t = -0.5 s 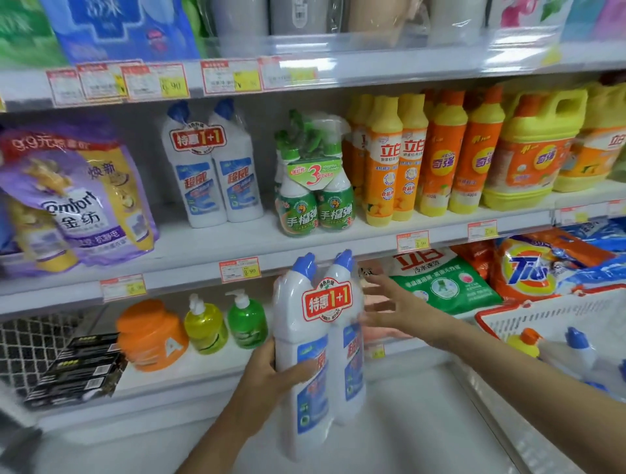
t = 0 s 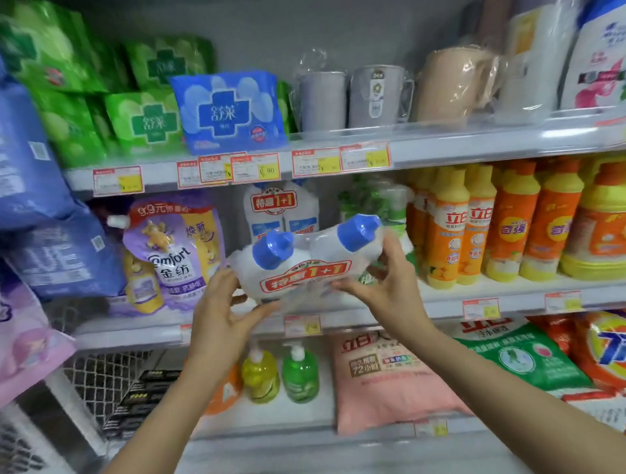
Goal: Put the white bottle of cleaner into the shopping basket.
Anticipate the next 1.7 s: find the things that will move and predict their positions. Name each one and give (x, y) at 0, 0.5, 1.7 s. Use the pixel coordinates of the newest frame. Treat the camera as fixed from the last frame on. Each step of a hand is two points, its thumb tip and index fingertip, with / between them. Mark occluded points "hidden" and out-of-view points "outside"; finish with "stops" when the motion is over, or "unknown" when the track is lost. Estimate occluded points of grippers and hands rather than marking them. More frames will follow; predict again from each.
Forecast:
twin pack of white cleaner bottles: (305, 266) (283, 242) (282, 233)
left hand: (285, 303)/(265, 270) (262, 260)/(254, 246) (274, 254)/(253, 246)
right hand: (331, 283)/(357, 240) (298, 250)/(319, 222) (291, 238)/(316, 224)

